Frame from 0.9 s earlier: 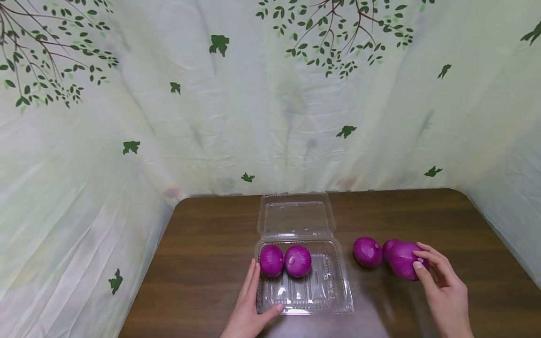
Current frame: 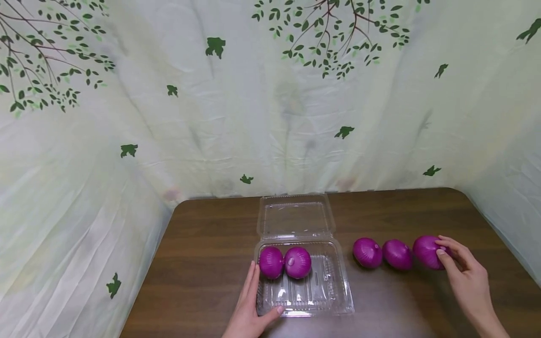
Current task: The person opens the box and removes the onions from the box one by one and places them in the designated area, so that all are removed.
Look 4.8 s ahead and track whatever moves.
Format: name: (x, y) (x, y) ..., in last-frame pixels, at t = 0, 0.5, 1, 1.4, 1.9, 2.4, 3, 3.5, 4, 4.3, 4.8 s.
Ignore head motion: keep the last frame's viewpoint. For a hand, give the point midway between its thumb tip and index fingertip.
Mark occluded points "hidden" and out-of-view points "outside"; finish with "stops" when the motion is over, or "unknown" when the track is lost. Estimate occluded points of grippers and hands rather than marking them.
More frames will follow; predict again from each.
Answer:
right hand: (429, 246) (429, 247) (428, 246) (429, 248) (424, 243) (377, 250) (333, 263) (306, 264) (291, 262) stops

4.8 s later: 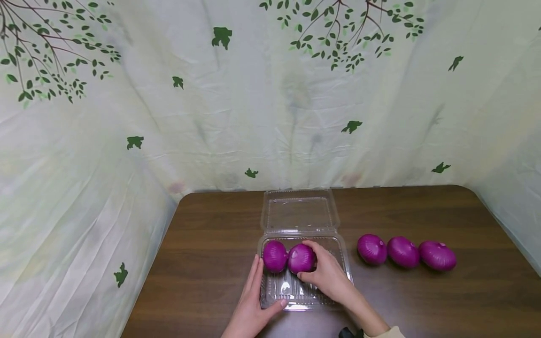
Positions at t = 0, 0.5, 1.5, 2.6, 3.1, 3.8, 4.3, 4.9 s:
purple onion: (302, 259) (306, 254) (318, 259) (348, 266) (364, 270) (377, 276) (379, 281) (379, 281)
right hand: (292, 258) (295, 252) (304, 258) (337, 265) (355, 268) (366, 275) (367, 279) (368, 281)

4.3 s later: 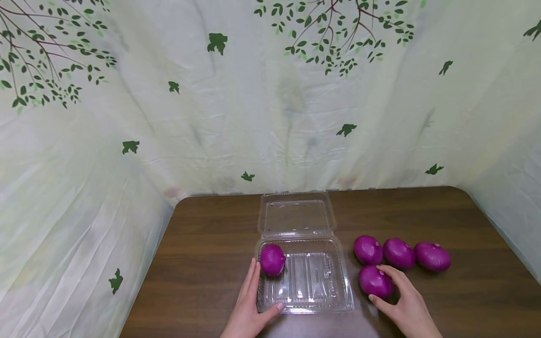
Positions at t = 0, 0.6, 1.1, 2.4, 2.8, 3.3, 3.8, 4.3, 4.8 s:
purple onion: (272, 260) (272, 260) (272, 260) (272, 260) (272, 260) (272, 258) (274, 259) (283, 257) (297, 259)
right hand: (363, 281) (364, 282) (364, 279) (280, 265) (271, 259) (266, 256) (266, 256) (273, 254) (286, 260)

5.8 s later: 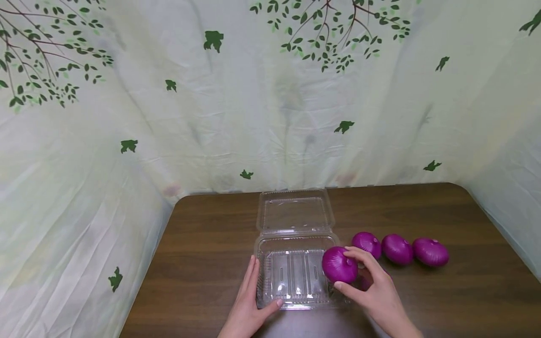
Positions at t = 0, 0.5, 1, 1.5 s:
purple onion: (340, 266) (370, 273) (401, 277) (416, 281)
right hand: (331, 267) (363, 272) (394, 275) (407, 277)

